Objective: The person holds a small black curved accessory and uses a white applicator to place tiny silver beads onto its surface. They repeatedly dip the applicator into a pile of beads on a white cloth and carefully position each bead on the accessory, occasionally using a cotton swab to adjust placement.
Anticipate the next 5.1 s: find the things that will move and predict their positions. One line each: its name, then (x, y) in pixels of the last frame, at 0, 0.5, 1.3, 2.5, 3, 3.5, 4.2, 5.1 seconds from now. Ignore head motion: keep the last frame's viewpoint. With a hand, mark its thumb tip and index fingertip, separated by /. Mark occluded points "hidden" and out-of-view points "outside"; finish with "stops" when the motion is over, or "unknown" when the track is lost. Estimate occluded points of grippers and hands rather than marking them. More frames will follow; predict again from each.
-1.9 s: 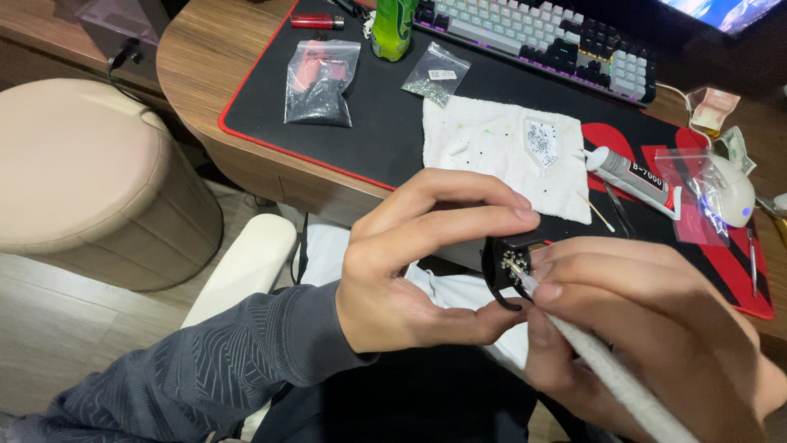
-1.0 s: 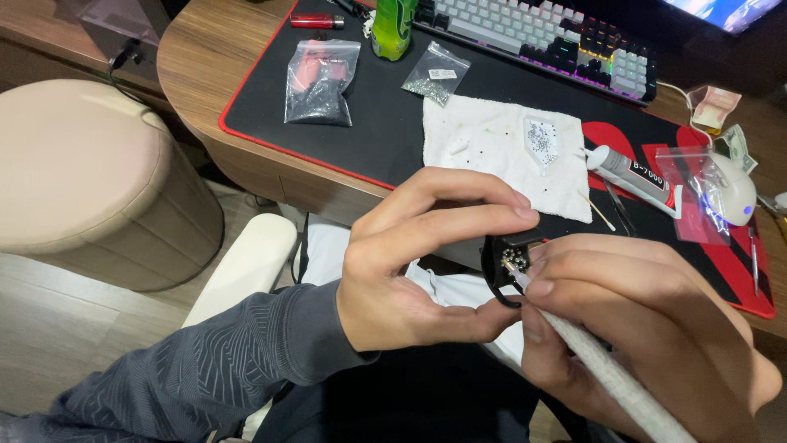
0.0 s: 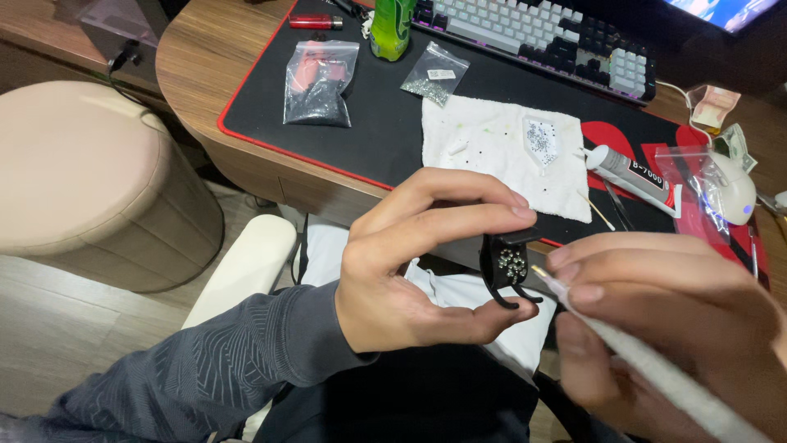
white applicator pen with pink end: (652, 365) (620, 374) (608, 376) (618, 367) (616, 368) (640, 363) (686, 333) (637, 370)
right hand: (572, 313)/(573, 291) (540, 322)/(542, 291) (535, 309)/(531, 288) (533, 317)/(546, 283) (531, 314)/(543, 289) (550, 318)/(554, 291) (591, 291)/(597, 271) (536, 297)/(538, 292)

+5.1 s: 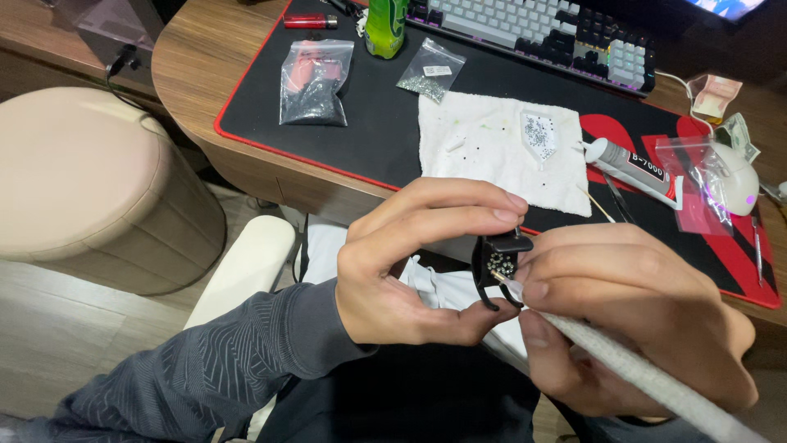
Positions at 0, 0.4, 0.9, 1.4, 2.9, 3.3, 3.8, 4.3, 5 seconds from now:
white applicator pen with pink end: (632, 367) (629, 365) (629, 365) (631, 366) (650, 350) (651, 352) (676, 324) (688, 289) (685, 268)
left hand: (524, 297)/(508, 219) (526, 297)/(507, 219) (524, 297)/(508, 224) (526, 297)/(510, 224) (531, 302)/(512, 220) (530, 306)/(510, 221) (532, 305)/(509, 218) (527, 312)/(505, 217) (522, 303)/(505, 216)
right hand: (531, 295)/(532, 290) (530, 306)/(527, 289) (528, 306)/(528, 288) (528, 306)/(535, 289) (540, 303)/(543, 273) (540, 307)/(545, 275) (591, 276)/(610, 260) (602, 248)/(610, 236) (606, 229)/(611, 218)

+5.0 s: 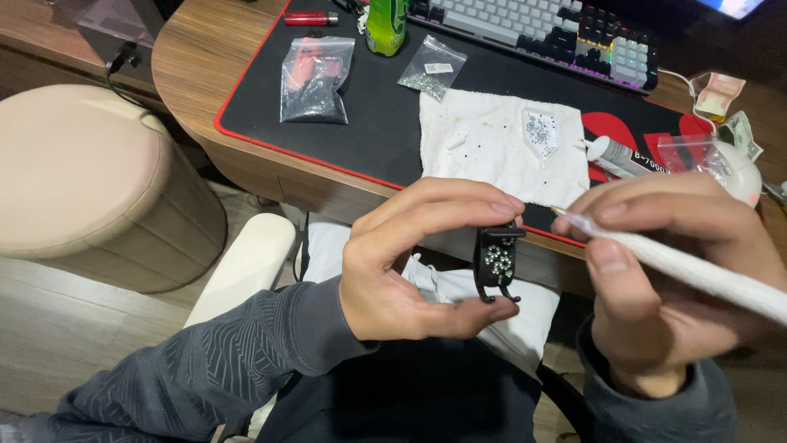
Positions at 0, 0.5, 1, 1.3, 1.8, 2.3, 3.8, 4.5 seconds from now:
black hair claw clip with rhinestones: (497, 260) (470, 244) (421, 171) (409, 155) (411, 152) (410, 150) (412, 139) (412, 139)
white applicator pen with pink end: (687, 267) (656, 197) (568, 249) (557, 257) (548, 259) (544, 259) (559, 253) (610, 308)
left hand: (523, 301)/(506, 214) (480, 272)/(489, 211) (431, 198)/(428, 146) (417, 173)/(413, 130) (408, 167)/(414, 132) (407, 166)/(415, 130) (413, 156)/(402, 104) (517, 263)/(518, 259)
right hand: (608, 227)/(612, 217) (561, 168)/(568, 161) (503, 233)/(507, 222) (497, 243)/(499, 233) (493, 241)/(493, 233) (488, 244)/(488, 236) (503, 240)/(507, 231) (551, 297)/(554, 279)

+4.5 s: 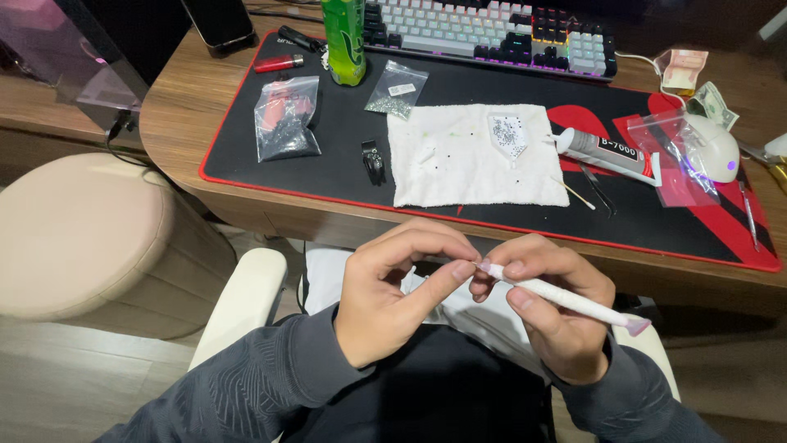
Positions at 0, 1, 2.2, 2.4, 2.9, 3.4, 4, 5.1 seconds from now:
black hair claw clip with rhinestones: (373, 162) (373, 162) (373, 162) (373, 162) (373, 162) (373, 162) (373, 162) (464, 243)
white applicator pen with pink end: (562, 297) (552, 332) (517, 336) (545, 362) (543, 361) (542, 351) (538, 338) (575, 297)
left hand: (469, 266)/(470, 261) (471, 291)/(473, 282) (472, 303)/(481, 298) (475, 306)/(482, 292) (482, 304)/(474, 288) (481, 290)/(469, 269) (443, 253)/(445, 241) (477, 263)/(468, 212)
right hand: (511, 293)/(512, 275) (509, 332)/(498, 346) (479, 333)/(495, 299) (490, 348)/(505, 299) (492, 349)/(497, 299) (498, 329)/(490, 320) (491, 312)/(483, 311) (530, 266)/(521, 245)

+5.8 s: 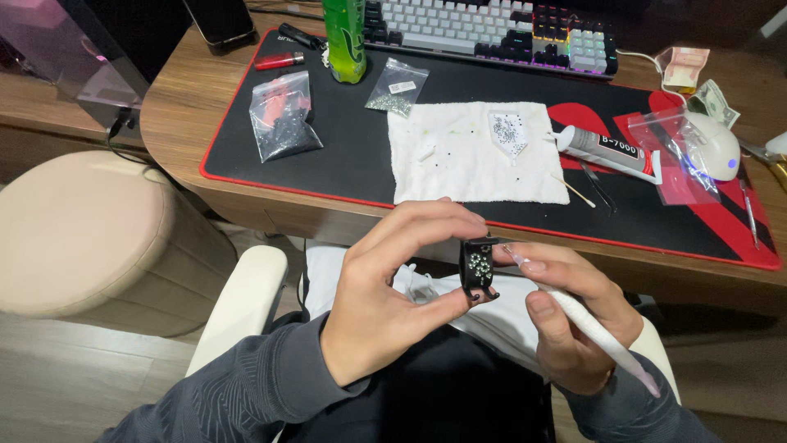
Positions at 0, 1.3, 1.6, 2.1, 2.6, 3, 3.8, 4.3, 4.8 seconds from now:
white applicator pen with pink end: (584, 320) (590, 109) (585, 107) (574, 99) (568, 102) (568, 101) (562, 99) (570, 94) (555, 95)
B-7000 glue tube: (609, 151) (639, 157) (633, 164) (627, 161) (623, 159) (624, 158) (549, 152) stops
left hand: (488, 286)/(480, 235) (478, 281)/(474, 237) (479, 283)/(473, 240) (481, 284)/(475, 242) (482, 288)/(477, 246) stops
right hand: (536, 295)/(529, 269) (544, 118)/(546, 123) (543, 114)/(544, 118) (536, 110)/(540, 117) (527, 117)/(530, 124) (528, 118)/(530, 125) (521, 114)/(522, 122) (529, 105)/(530, 112) (515, 111)/(516, 117)

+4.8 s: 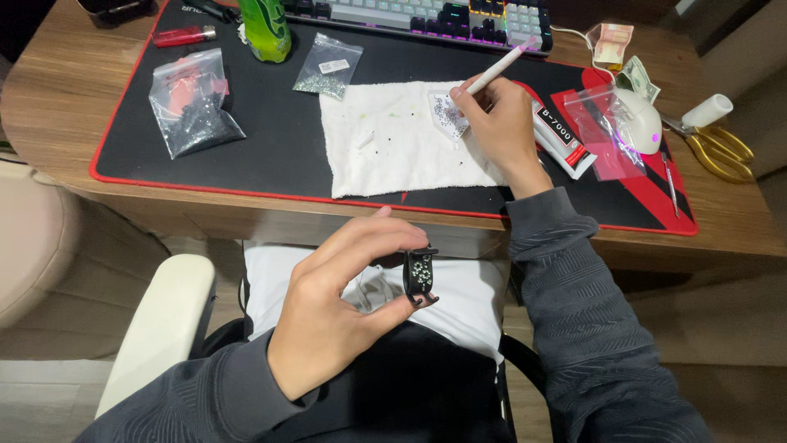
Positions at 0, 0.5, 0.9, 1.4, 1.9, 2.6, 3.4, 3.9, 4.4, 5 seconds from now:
black hair claw clip with rhinestones: (419, 273) (419, 270) (394, 248) (379, 254) (378, 255) (377, 255) (377, 256) (382, 263) (384, 263) (389, 263)
white applicator pen with pink end: (493, 73) (499, 71) (580, 96) (551, 203) (540, 208) (534, 210) (535, 206) (558, 185) (581, 100) (572, 85)
left hand: (431, 290)/(422, 245) (430, 287)/(421, 244) (411, 267)/(390, 211) (389, 271)/(372, 215) (385, 273)/(369, 215) (385, 274)/(369, 217) (389, 277)/(368, 217) (397, 283)/(374, 225) (397, 284)/(378, 224) (394, 277)/(384, 223)
right hand: (455, 90)/(456, 96) (459, 85)/(461, 90) (473, 136)/(474, 145) (431, 223)/(441, 223) (422, 225)/(434, 232) (415, 225)/(430, 237) (429, 219)/(442, 228) (486, 191)/(488, 194) (527, 92)/(522, 110) (510, 86)/(507, 102)

